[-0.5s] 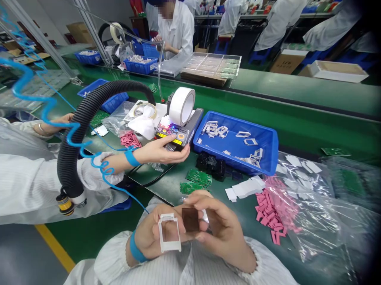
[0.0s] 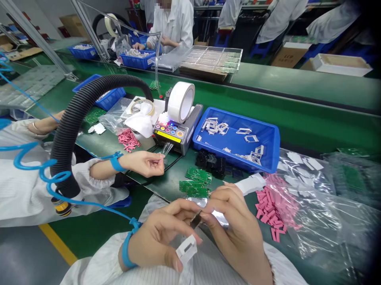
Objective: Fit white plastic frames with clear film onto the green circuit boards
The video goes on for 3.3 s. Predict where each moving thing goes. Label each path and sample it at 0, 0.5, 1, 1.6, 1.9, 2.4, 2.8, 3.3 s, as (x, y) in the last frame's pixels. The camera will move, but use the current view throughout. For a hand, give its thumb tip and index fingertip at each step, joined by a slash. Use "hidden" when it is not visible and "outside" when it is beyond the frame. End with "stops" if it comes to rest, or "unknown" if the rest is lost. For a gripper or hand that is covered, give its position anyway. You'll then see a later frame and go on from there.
white plastic frame: (186, 250) (189, 244) (175, 206) (183, 216) (182, 214) (194, 213) (194, 217) (193, 211)
small dark screen panel: (196, 219) (196, 214) (187, 197) (194, 208) (194, 208) (196, 215) (195, 218) (193, 211)
left hand: (181, 274)/(199, 242) (185, 266)/(202, 235) (167, 199)/(185, 204) (177, 206)/(195, 213) (176, 206)/(193, 208) (185, 207)/(207, 206) (184, 217)/(205, 217) (183, 208)/(198, 203)
right hand: (207, 206)/(203, 213) (206, 204)/(202, 212) (210, 212)/(211, 222) (191, 217)/(188, 199) (199, 207)/(197, 198) (204, 227)/(202, 206) (203, 223)/(198, 205) (237, 201)/(232, 186)

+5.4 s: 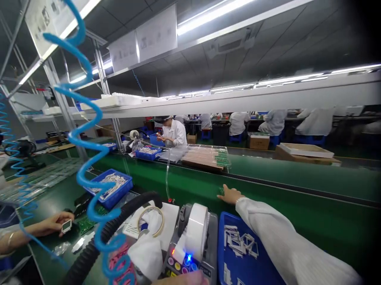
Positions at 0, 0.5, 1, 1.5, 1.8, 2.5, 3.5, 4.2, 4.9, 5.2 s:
stack of green circuit boards: hidden (238, 193) outside outside outside outside stops

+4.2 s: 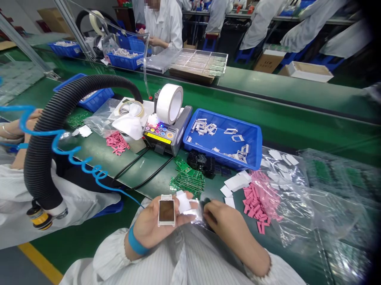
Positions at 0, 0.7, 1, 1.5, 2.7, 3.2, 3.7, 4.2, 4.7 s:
white plastic frame: (167, 211) (183, 209) (188, 207) (188, 198) (190, 207) (184, 208) (175, 195) (120, 201) (88, 205)
small dark screen panel: (167, 211) (183, 209) hidden hidden hidden hidden hidden hidden (88, 205)
white backing sheet: (183, 203) (189, 207) (192, 208) (191, 197) (190, 206) (184, 206) (175, 195) hidden hidden
pink connector strip: hidden hidden hidden hidden (225, 220) (202, 209) (182, 200) hidden hidden
left hand: (157, 200)/(176, 206) (176, 213)/(192, 202) (189, 221)/(189, 198) (187, 202)/(189, 194) (184, 205)/(196, 197) (181, 210)/(191, 203) (169, 198)/(179, 185) (165, 210)/(180, 202) (86, 209)/(90, 198)
right hand: (209, 212)/(207, 217) (211, 206)/(200, 193) (194, 213)/(188, 205) (188, 213)/(182, 196) (234, 213)/(232, 220) (194, 209)/(189, 218) (180, 202)/(182, 192) (169, 207)/(168, 203) (163, 151)/(167, 156)

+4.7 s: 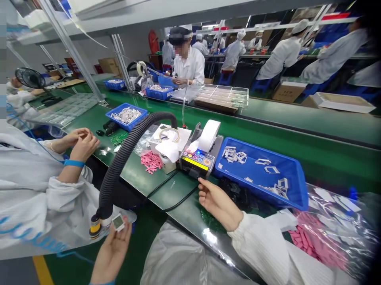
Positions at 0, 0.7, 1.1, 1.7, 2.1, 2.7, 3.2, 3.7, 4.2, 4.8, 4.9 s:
white plastic frame: (118, 222) (131, 228) (205, 219) (210, 218) (211, 219) (226, 236) (238, 242) (225, 235) (207, 227) (194, 222) (196, 220)
small dark screen panel: (118, 222) (131, 228) (206, 220) (211, 218) (211, 219) hidden hidden hidden hidden hidden hidden
white backing sheet: hidden hidden hidden hidden hidden hidden (238, 241) (225, 234) (207, 227) (194, 221) (196, 220)
pink connector strip: hidden hidden hidden hidden hidden hidden (242, 253) (228, 247) (208, 238) (194, 231) (197, 230)
piece of clear tape: (195, 177) (193, 204) (210, 231) (216, 229) (216, 229) hidden hidden hidden hidden hidden hidden
green circuit board: hidden hidden hidden hidden hidden hidden hidden hidden (219, 195) (215, 193) (216, 207)
left hand: (117, 227)/(120, 215) (127, 230)/(130, 217) (202, 216)/(205, 209) (206, 216)/(207, 206) (207, 215)/(207, 206) (221, 233)/(224, 226) (233, 230)/(237, 223) (219, 224)/(230, 221) (204, 219)/(209, 219) (190, 211)/(197, 212) (193, 212)/(200, 211)
right hand: (198, 177)/(202, 182) (198, 198)/(203, 208) (213, 225)/(214, 235) (219, 220)/(223, 232) (221, 211)/(220, 220) (226, 249)/(218, 219) (264, 252)/(257, 240) (273, 249)/(269, 236) (240, 216)/(235, 211) (217, 200)/(212, 186) (215, 214)/(208, 193)

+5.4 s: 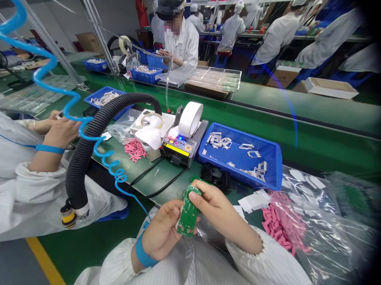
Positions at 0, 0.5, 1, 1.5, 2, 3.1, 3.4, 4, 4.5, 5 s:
white plastic frame: (179, 210) (185, 218) (181, 215) (189, 214) (187, 203) hidden hidden hidden hidden hidden
white backing sheet: (178, 210) (184, 217) (187, 215) (189, 212) (187, 203) hidden hidden hidden hidden hidden
pink connector strip: (178, 219) (183, 228) (187, 225) (191, 222) (191, 208) hidden hidden hidden hidden hidden
green circuit board: (189, 211) (200, 204) (183, 199) (189, 196) (188, 187) hidden (316, 126) (352, 155) stops
white plastic frame: hidden hidden hidden hidden hidden hidden hidden (255, 173) (243, 181) (195, 217)
left hand: (178, 206)/(189, 212) (182, 205)/(191, 209) (179, 203)/(188, 198) (182, 203)/(187, 201) (182, 198)/(185, 191) (204, 195)/(203, 175) (185, 197)/(186, 195) (197, 202)/(200, 205) (200, 211)/(206, 207) (189, 208)/(195, 201)
right hand: (186, 192)/(195, 204) (198, 193)/(195, 197) (192, 217)/(184, 213) (199, 213)/(191, 211) (202, 194)/(200, 196) (241, 179)/(243, 177) (287, 139)/(290, 136) (260, 172)/(254, 172) (251, 177)/(246, 179) (214, 217)/(212, 208)

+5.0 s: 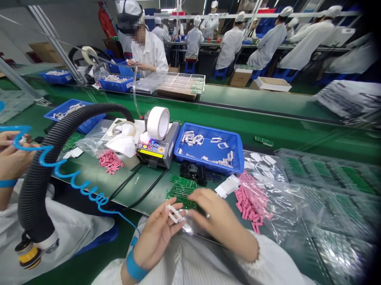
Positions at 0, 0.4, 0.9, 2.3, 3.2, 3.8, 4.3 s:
white plastic frame: (175, 214) (175, 223) (99, 229) (171, 257) (192, 253) (171, 218) (170, 229)
small dark screen panel: hidden (210, 185) (194, 189) (189, 232) (199, 220) (178, 203) (181, 214)
left hand: (168, 207)/(174, 198) (171, 214)/(177, 209) (101, 227)/(102, 217) (161, 244)/(187, 248) (191, 261)/(209, 240) (165, 213)/(179, 212) (161, 218)/(176, 218)
right hand: (192, 208)/(189, 201) (204, 185)/(208, 183) (185, 191)/(187, 193) (190, 223)/(180, 222) (205, 212)/(205, 220) (194, 218)/(195, 229) (184, 224)/(179, 207)

